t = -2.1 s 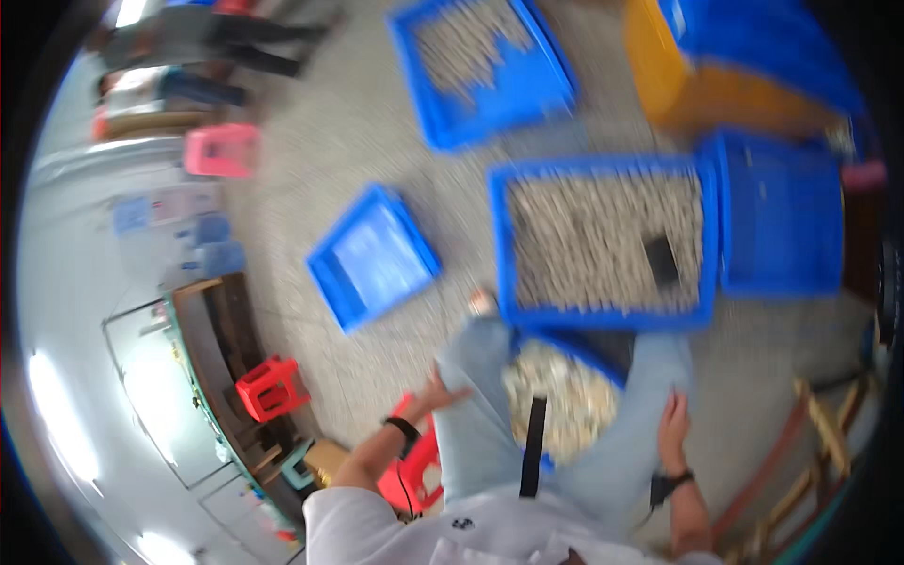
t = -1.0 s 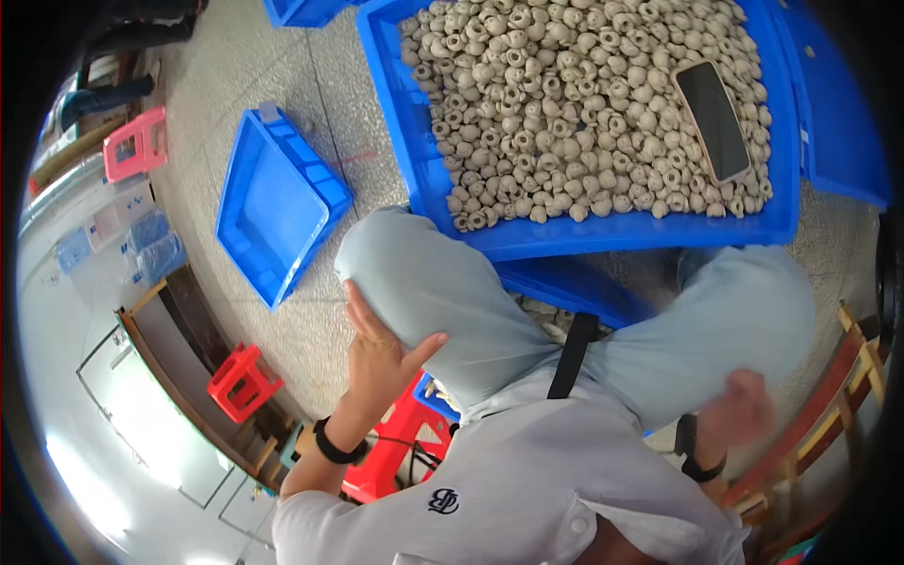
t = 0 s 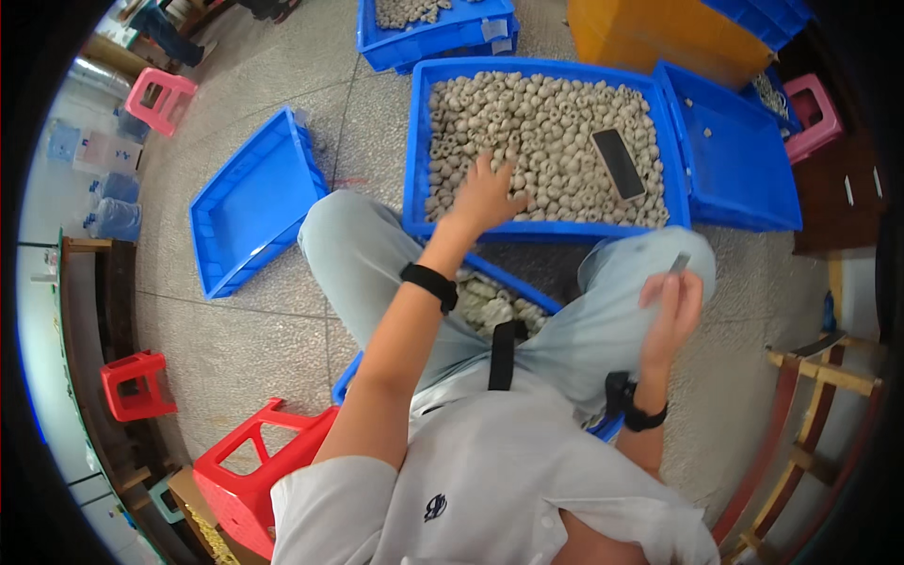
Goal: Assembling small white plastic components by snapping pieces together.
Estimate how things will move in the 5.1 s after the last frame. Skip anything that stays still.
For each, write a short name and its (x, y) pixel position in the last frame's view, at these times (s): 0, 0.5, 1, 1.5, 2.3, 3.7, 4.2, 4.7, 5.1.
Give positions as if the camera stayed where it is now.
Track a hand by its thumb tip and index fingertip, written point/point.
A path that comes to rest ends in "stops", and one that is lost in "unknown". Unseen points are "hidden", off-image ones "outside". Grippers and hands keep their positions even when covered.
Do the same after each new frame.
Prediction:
small metal trimming blade: (678, 266) (657, 258) (638, 252) (625, 234) (613, 239) (716, 306) (641, 265) (549, 224) (544, 219)
round off-white plastic piece: hidden hidden hidden hidden (390, 191) (320, 261) (448, 259) (524, 225) (526, 217)
left hand: (527, 199)/(514, 159) (540, 225)/(529, 196) (512, 169)/(510, 185) (504, 130)/(519, 136) (374, 178)/(403, 168) (306, 253)/(332, 242) (444, 256)/(461, 249) (529, 233)/(536, 216) (530, 226)/(537, 207)
right hand: (674, 278)/(669, 273) (659, 302)/(663, 294) (633, 263)/(630, 256) (624, 249)/(621, 253) (615, 249)/(611, 251) (717, 331)/(708, 317) (620, 286)/(613, 285) (559, 222)/(550, 230) (555, 216)/(548, 223)

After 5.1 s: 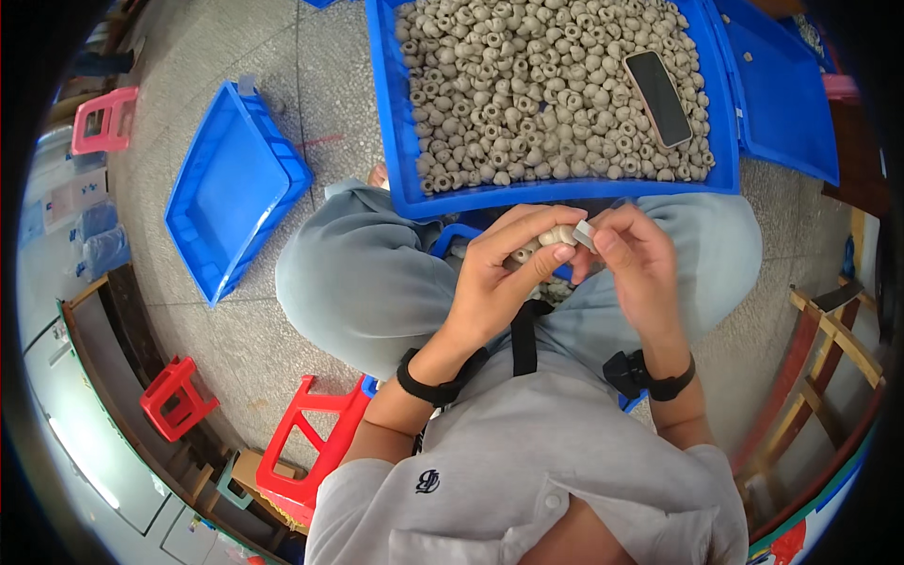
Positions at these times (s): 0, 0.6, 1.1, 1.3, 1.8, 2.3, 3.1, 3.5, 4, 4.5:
small metal trimming blade: (586, 236) (583, 242) (580, 243) (579, 241) (583, 241) (579, 242) (587, 240) (580, 243) (576, 245) (605, 250)
right hand: (602, 237)/(591, 240) (598, 244)/(591, 246) (598, 243)/(586, 244) (596, 245)/(583, 243) (601, 243)/(588, 240) (594, 246)/(584, 241) (600, 248)/(587, 241) (597, 251)/(585, 245) (590, 254)/(586, 248) (615, 251)/(601, 255)

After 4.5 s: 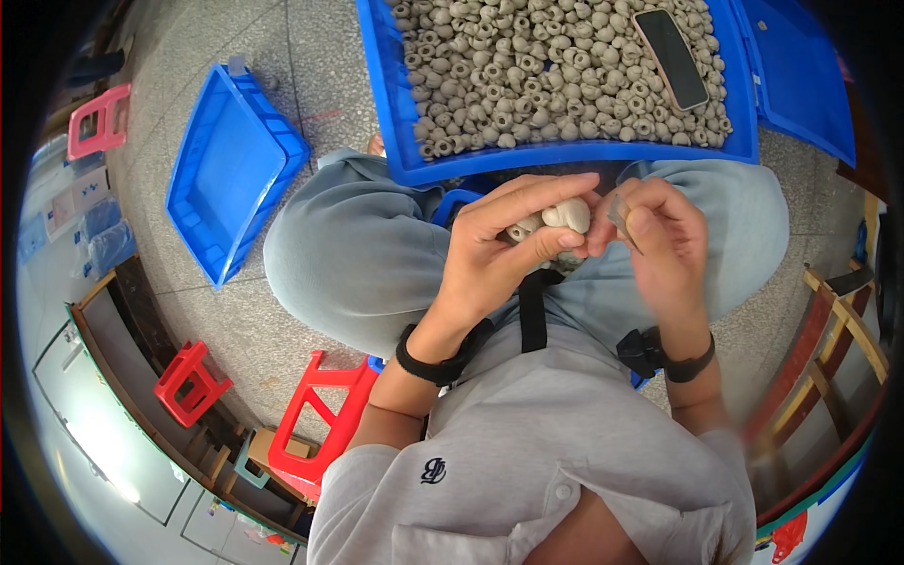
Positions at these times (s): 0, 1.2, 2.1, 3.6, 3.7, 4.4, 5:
small metal trimming blade: (620, 216) (650, 230) (605, 226) (608, 225) (608, 226) (647, 221) (639, 212)
round off-white plastic piece: (568, 215) (575, 215) (580, 223) (582, 221) (582, 221) (546, 203) hidden
left hand: (579, 239)/(587, 180) (588, 234)/(591, 186) (592, 240)/(601, 203) unknown
right hand: (632, 218)/(615, 222) (664, 227)/(643, 230) (620, 239)/(615, 232) (621, 234)/(613, 222) (621, 235)/(613, 223) (669, 219)/(644, 222) (659, 201)/(645, 215)

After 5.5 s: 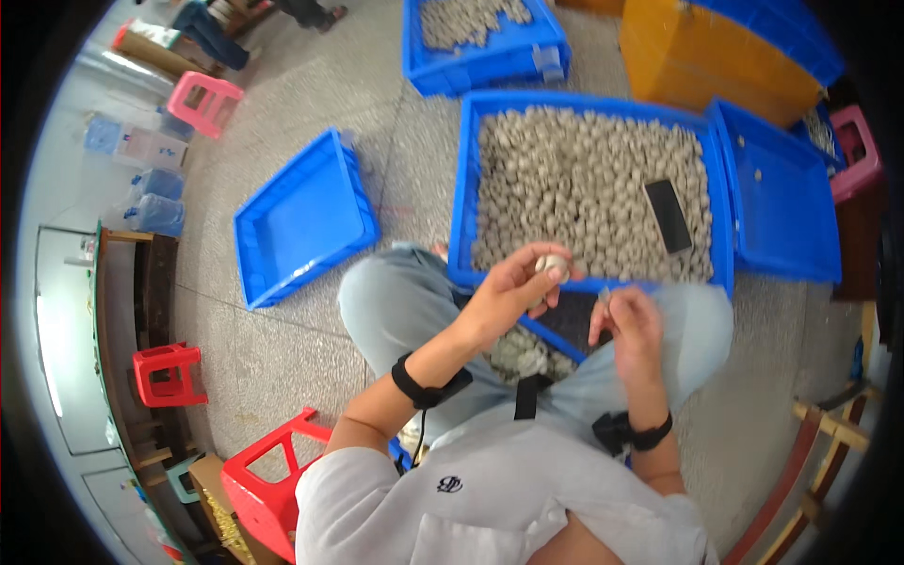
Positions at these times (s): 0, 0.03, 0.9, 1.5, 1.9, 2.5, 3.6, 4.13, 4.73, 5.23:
small metal trimming blade: (605, 298) (602, 298) (595, 291) (592, 296) (584, 304) (584, 305) (586, 307) (585, 307) (586, 308) (592, 305)
round off-white plastic piece: (552, 267) (554, 271) (556, 290) (571, 295) stops
left hand: (560, 272)/(568, 254) (564, 274)/(571, 257) (564, 297)/(563, 273) (570, 311)/(578, 278) (569, 312)/(578, 281) (569, 312)/(579, 284) (568, 309)/(576, 286) (568, 309)/(577, 284) (568, 310)/(576, 287) (571, 312)/(579, 280)
right hand: (616, 301)/(608, 310) (614, 300)/(605, 309) (605, 293)/(596, 305) (603, 298)/(593, 304) (598, 302)/(591, 315) (592, 310)/(586, 311) (592, 312)/(589, 313) (590, 314)/(587, 311) (593, 311)/(590, 313) (598, 309)/(591, 308)

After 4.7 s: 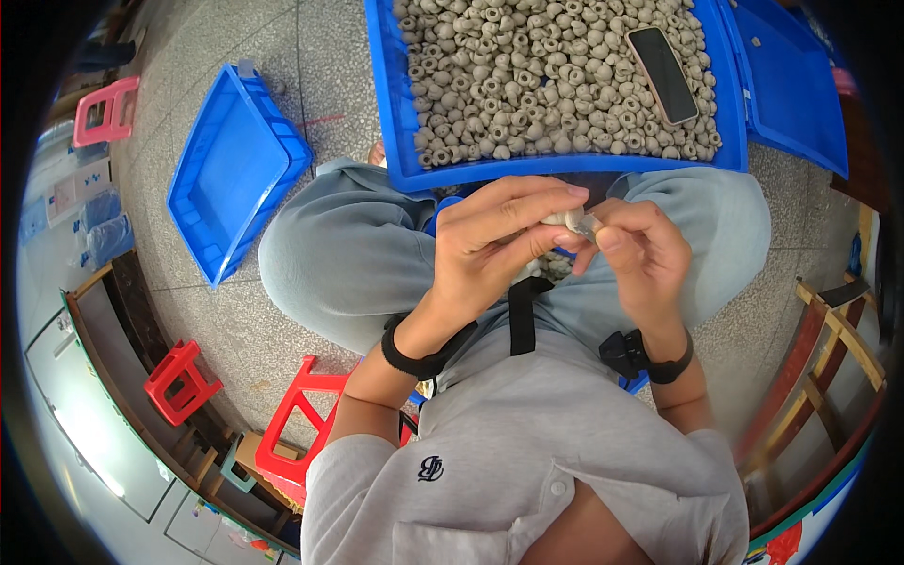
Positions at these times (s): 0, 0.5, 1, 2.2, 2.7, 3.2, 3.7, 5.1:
small metal trimming blade: (592, 226) (601, 224) (593, 222) hidden (587, 214) (583, 211) (589, 211) (582, 207)
round off-white plastic piece: (569, 220) (567, 218) (569, 218) (568, 214) (567, 212) (566, 213) (563, 206) (561, 203)
left hand: (566, 234)/(574, 197) (570, 235)/(579, 188) (572, 241)/(573, 186) (569, 238)/(571, 182) (560, 225)/(568, 183) (566, 233)/(569, 186) (566, 227)/(569, 182) (562, 222)/(563, 176)

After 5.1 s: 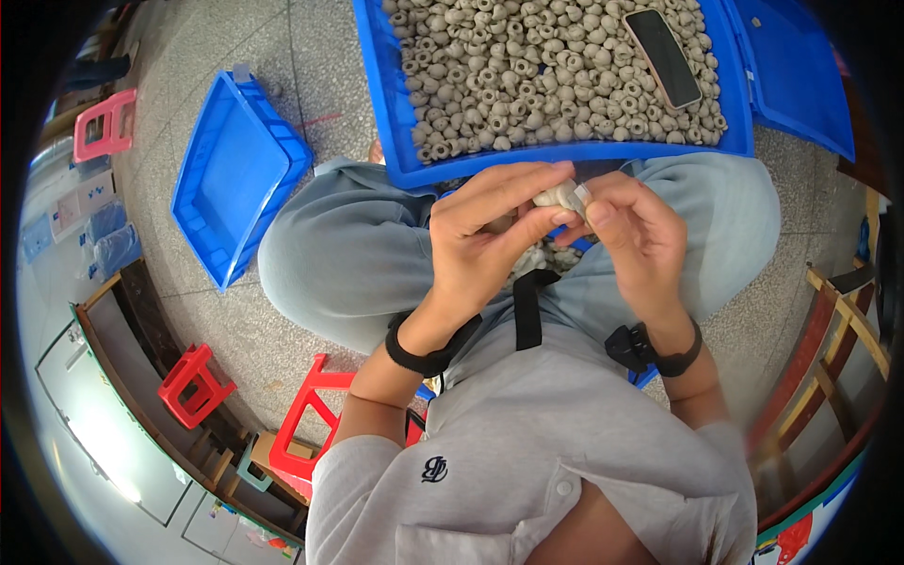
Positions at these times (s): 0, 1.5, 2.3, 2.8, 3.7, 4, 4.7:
small metal trimming blade: (582, 199) (577, 206) (593, 219) (628, 220) (621, 213) (608, 195) (583, 206)
round off-white plastic piece: (559, 196) (557, 201) (567, 212) (505, 190) hidden hidden hidden
round off-white plastic piece: (500, 222) (498, 221) (502, 224) (494, 222) (506, 197) (495, 201) (540, 206)
left hand: (561, 216)/(561, 168) (561, 221)/(564, 174) (566, 234)/(573, 184) (497, 177)/(512, 159) (491, 154)/(537, 166) (507, 199)/(523, 177) (543, 223)/(553, 179)
right hand: (597, 213)/(580, 207) (590, 214)/(583, 212) (613, 225)/(597, 232) (637, 217)/(622, 229) (634, 209)/(617, 218) (622, 190)/(610, 211) (603, 209)/(592, 224)

